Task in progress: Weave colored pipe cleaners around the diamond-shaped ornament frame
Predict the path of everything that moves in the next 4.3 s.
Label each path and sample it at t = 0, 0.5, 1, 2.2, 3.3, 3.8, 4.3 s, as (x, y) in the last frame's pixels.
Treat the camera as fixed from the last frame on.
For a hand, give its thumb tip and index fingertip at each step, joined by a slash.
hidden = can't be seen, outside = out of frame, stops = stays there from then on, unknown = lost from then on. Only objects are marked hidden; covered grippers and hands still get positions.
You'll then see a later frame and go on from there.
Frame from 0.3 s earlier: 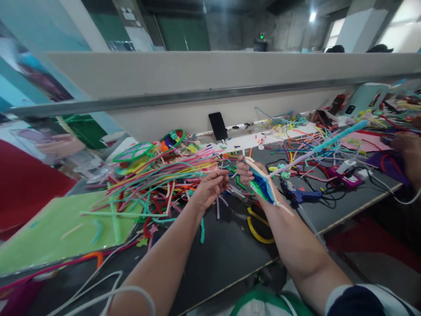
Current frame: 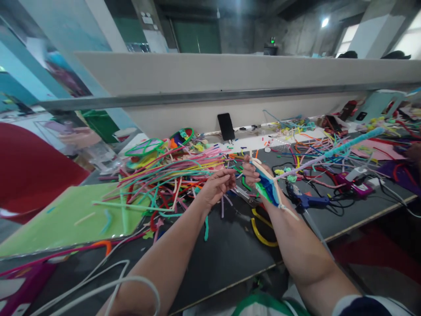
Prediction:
diamond-shaped pipe cleaner ornament with stem: (268, 187) (251, 201) (252, 207) (246, 174) (252, 204) (256, 201) (228, 152)
left hand: (230, 176)/(233, 171) (223, 172)/(227, 183) (230, 190)/(229, 195) (226, 175)/(226, 179) (230, 190)/(227, 194) (231, 196)/(231, 198) (212, 169)/(211, 171)
right hand: (252, 162)/(247, 159) (229, 185)/(228, 179) (227, 191)/(225, 182) (235, 167)/(227, 170) (229, 191)/(232, 188) (233, 170)/(234, 176) (262, 153)/(270, 146)

